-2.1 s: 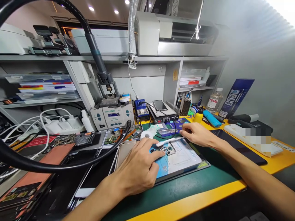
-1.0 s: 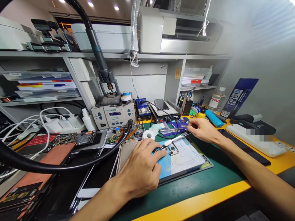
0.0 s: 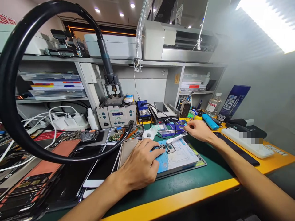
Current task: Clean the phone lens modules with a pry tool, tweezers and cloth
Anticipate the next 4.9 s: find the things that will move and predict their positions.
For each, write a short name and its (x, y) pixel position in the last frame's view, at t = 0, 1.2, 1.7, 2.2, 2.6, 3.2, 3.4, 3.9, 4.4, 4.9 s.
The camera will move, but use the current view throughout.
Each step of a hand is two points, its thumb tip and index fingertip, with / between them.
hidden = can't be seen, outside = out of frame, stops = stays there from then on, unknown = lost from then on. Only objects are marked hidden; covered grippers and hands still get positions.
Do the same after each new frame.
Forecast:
white cleaning brush: (179, 136) (183, 140) (185, 140) (184, 137) (183, 136) (180, 138) (179, 138) (179, 138) (181, 137) (182, 137)

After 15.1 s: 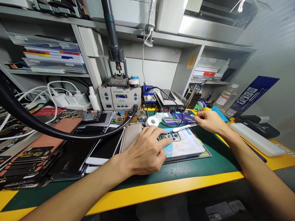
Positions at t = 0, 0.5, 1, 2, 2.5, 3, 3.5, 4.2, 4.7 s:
white cleaning brush: (187, 126) (187, 126) (187, 126) (187, 126) (187, 127) (183, 127) (181, 128) stops
right hand: (194, 118)/(204, 121) (193, 118)/(204, 121) (193, 118)/(204, 121) (193, 118)/(202, 122) (192, 118)/(203, 122) (191, 117)/(200, 122) (192, 118)/(196, 124) (184, 117)/(192, 125) (183, 117)/(195, 126)

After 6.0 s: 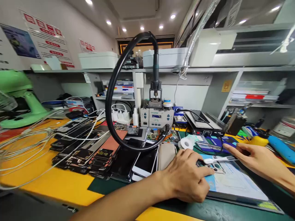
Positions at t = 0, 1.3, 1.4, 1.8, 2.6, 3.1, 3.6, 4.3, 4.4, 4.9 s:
left hand: (203, 180)/(214, 172) (201, 179)/(211, 172) (201, 177)/(213, 172) (199, 173)/(215, 172) stops

